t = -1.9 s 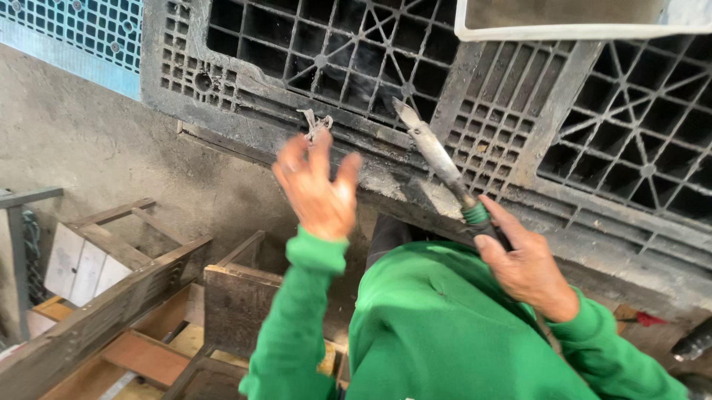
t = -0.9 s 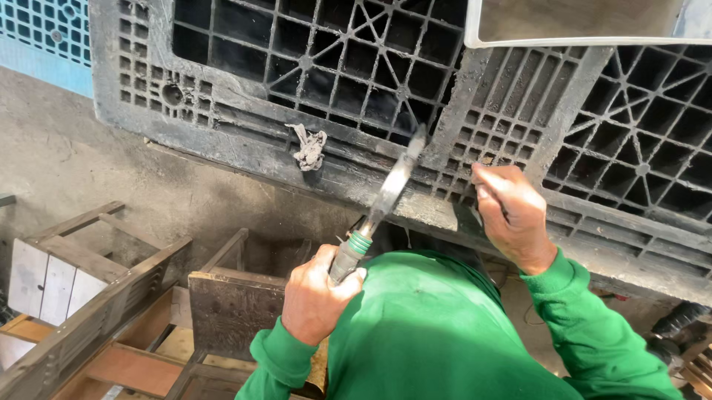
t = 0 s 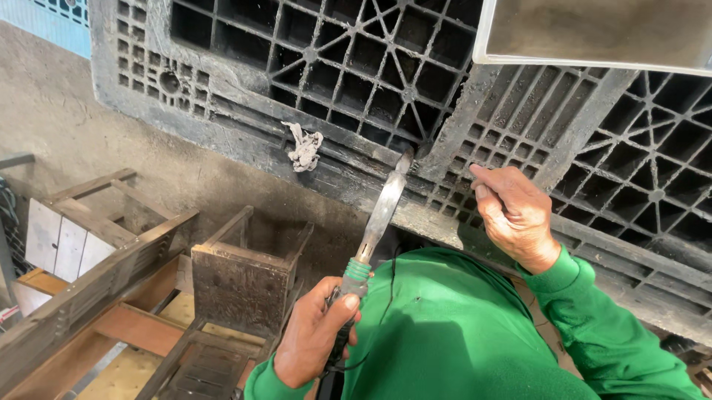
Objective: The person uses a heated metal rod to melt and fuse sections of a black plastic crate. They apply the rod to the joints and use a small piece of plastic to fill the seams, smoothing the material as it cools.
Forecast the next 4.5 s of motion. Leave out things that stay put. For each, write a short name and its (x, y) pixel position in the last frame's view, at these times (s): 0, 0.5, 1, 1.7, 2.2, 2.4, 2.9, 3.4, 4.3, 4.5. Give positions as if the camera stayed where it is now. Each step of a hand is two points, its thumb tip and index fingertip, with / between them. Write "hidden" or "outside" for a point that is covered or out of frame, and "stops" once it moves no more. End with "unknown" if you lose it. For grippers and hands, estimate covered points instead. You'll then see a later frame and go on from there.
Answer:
soldering iron with green collar: (367, 247) (378, 252) (381, 254) (382, 251) (383, 252) (383, 253) (373, 265) (389, 254) (377, 250) (377, 250)
left hand: (351, 297)/(359, 298) (363, 299)/(371, 310) (366, 299)/(373, 311) (370, 300)/(379, 305) (369, 300)/(377, 305) (370, 300)/(380, 301) (369, 314)/(373, 318) (390, 295)/(365, 284) (376, 297)/(352, 274) (376, 297)/(357, 275)
right hand: (479, 187)/(474, 170) (478, 186)/(472, 169) (481, 182)/(476, 166) (482, 182)/(475, 166) (482, 185)/(474, 168) (481, 185)/(474, 168) (480, 179)/(473, 164) (476, 178)/(468, 165) (463, 163)/(457, 132) (463, 163)/(457, 132)

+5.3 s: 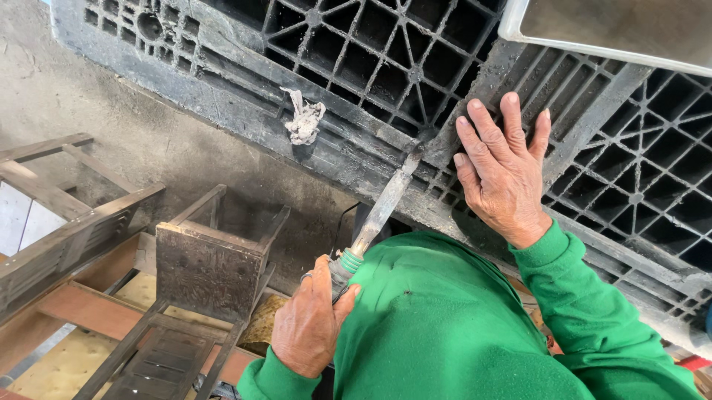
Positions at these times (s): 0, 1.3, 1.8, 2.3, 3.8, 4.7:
soldering iron with green collar: (363, 239) (369, 238) (365, 237) (346, 228) (355, 236) (350, 236)
left hand: (357, 289)/(322, 252) (361, 287)/(331, 280) (356, 286)/(327, 277) (333, 279)/(308, 260) (339, 289)/(312, 272) (339, 289)/(314, 278)
right hand: (459, 155)/(459, 120) (444, 220)/(452, 181) (441, 221)/(445, 189) (448, 211)/(448, 183) stops

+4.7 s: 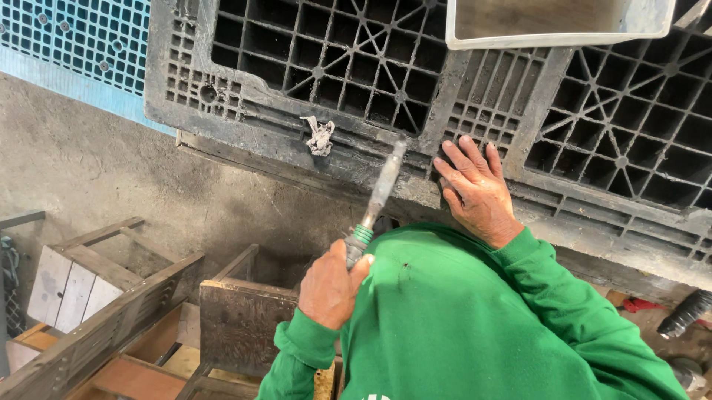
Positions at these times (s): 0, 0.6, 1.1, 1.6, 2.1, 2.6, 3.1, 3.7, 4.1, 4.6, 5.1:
soldering iron with green collar: (370, 214) (375, 212) (452, 160) (471, 167) (480, 153) (482, 152) (489, 168) (495, 200) (480, 204) stops
small crumpled gray rag: (319, 137) (319, 137) (319, 137) (378, 135) (431, 134) (421, 136) (400, 107) (332, 115) (329, 117) (323, 118) (301, 113)
left hand: (369, 258)/(347, 257) (376, 258)/(353, 252) (479, 256)/(423, 180) (326, 143)/(336, 113) (431, 135)/(430, 125) (422, 163)/(427, 151) (394, 96)/(392, 103) (367, 120)/(347, 98) (360, 120)/(345, 98) (333, 124)/(334, 101) (326, 122)/(312, 95)
right hand: (444, 184)/(436, 161) (445, 185)/(437, 164) (441, 223)/(440, 202) (477, 209)/(484, 195) (484, 190)/(490, 178) (485, 191)/(489, 180) (489, 213)/(497, 196) (518, 242)/(524, 199) (503, 247)/(496, 207) stops

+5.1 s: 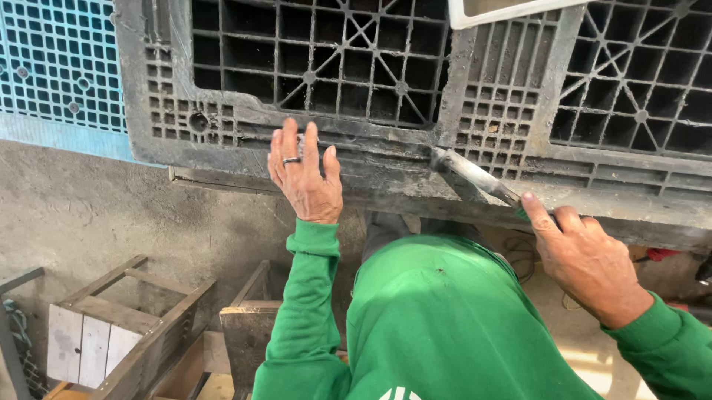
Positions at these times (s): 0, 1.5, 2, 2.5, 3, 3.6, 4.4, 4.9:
soldering iron with green collar: (506, 194) (477, 208) (446, 197) (446, 195) (484, 195) (517, 183) (522, 169) (519, 167)
small crumpled gray rag: (300, 142) (302, 157) stops
left hand: (330, 148)/(311, 125) (341, 135)/(341, 112) (338, 138)/(338, 111) (339, 141)/(339, 114) (339, 143)/(339, 116) (348, 137)/(345, 118) stops
right hand: (543, 237)/(525, 197) (500, 249)/(500, 203) (468, 233)/(465, 191) (472, 232)/(467, 189) (509, 232)/(504, 193) (555, 218)/(536, 171) (563, 200)/(549, 157) (559, 198)/(547, 155)

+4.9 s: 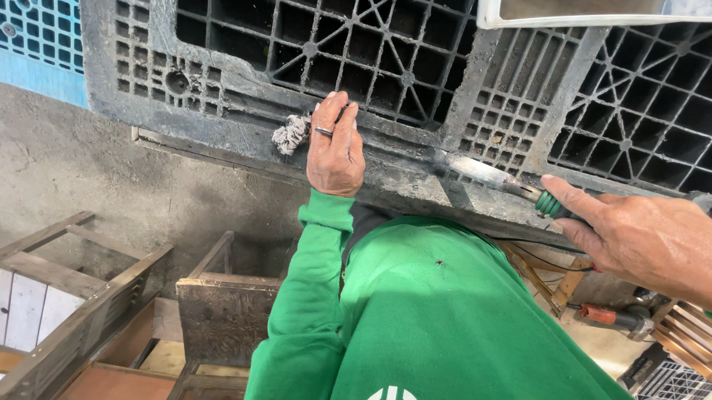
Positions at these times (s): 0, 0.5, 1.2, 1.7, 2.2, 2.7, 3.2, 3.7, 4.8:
soldering iron with green collar: (523, 190) (538, 195) (520, 197) (521, 199) (526, 187) (533, 174) (537, 165) (536, 171) (522, 200)
left hand: (352, 123)/(353, 105) (352, 123)/(354, 106) (352, 122)/(355, 105) (354, 121)/(357, 104) (356, 123)/(359, 107) (357, 126)/(360, 110) (357, 129)/(362, 110) (360, 126)/(365, 110) (366, 120)/(370, 104)
right hand: (558, 230)/(553, 183) (574, 237)/(567, 187) (556, 236)/(554, 191) (553, 239)/(553, 191) (562, 218)/(552, 180) (580, 202)/(560, 160) (574, 169)/(553, 168) (568, 178)/(545, 170) (556, 239)/(553, 189)

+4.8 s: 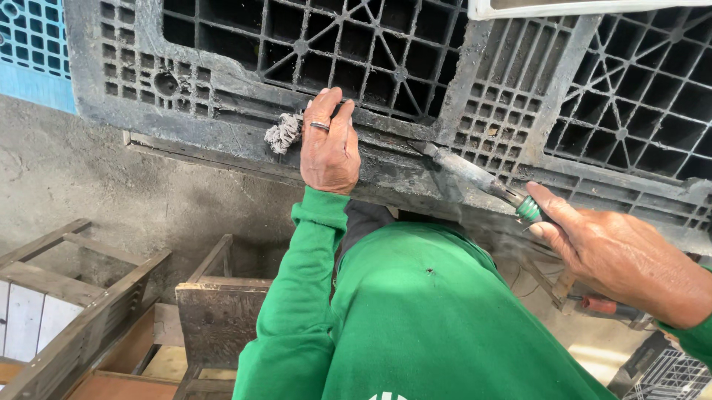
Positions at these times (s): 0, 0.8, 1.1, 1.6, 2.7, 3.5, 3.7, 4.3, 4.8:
soldering iron with green collar: (507, 196) (518, 184) (523, 175) (528, 190) (523, 213) (510, 202) (504, 192) (497, 185) (502, 199)
right hand: (542, 233)/(537, 183) (554, 215)/(544, 173) (563, 204)/(551, 163) (566, 226)/(551, 180) (554, 256)/(542, 205) (549, 230)/(534, 199) (537, 213)/(526, 189) (537, 218)/(525, 174) (539, 238)/(534, 193)

